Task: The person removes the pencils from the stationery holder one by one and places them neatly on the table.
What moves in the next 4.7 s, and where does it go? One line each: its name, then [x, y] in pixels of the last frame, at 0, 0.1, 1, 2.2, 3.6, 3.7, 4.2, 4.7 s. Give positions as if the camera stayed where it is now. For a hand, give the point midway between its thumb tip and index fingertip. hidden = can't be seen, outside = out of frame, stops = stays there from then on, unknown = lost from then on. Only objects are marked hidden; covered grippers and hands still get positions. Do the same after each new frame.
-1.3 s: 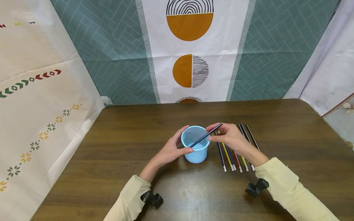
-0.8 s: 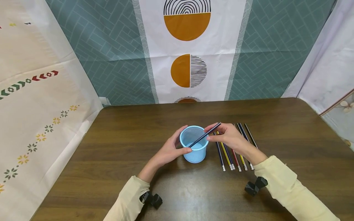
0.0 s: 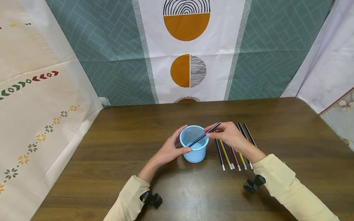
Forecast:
dark blue striped pencil: [202, 137] [202, 136] [204, 129] [222, 113] [251, 132] [254, 133] [265, 139] [274, 144]
right hand: [204, 133] [204, 132] [206, 123] [221, 102] [245, 116] [246, 117] [257, 124] [265, 130]

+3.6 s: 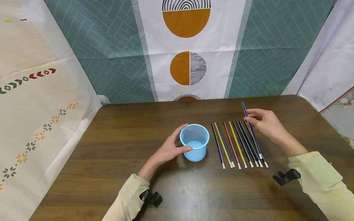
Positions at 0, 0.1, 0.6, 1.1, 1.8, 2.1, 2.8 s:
dark blue striped pencil: [252, 130] [254, 131] [266, 137] [275, 143] [268, 143] [266, 143] [265, 144]
right hand: [245, 115] [247, 116] [257, 122] [265, 128] [260, 129] [258, 129] [256, 131]

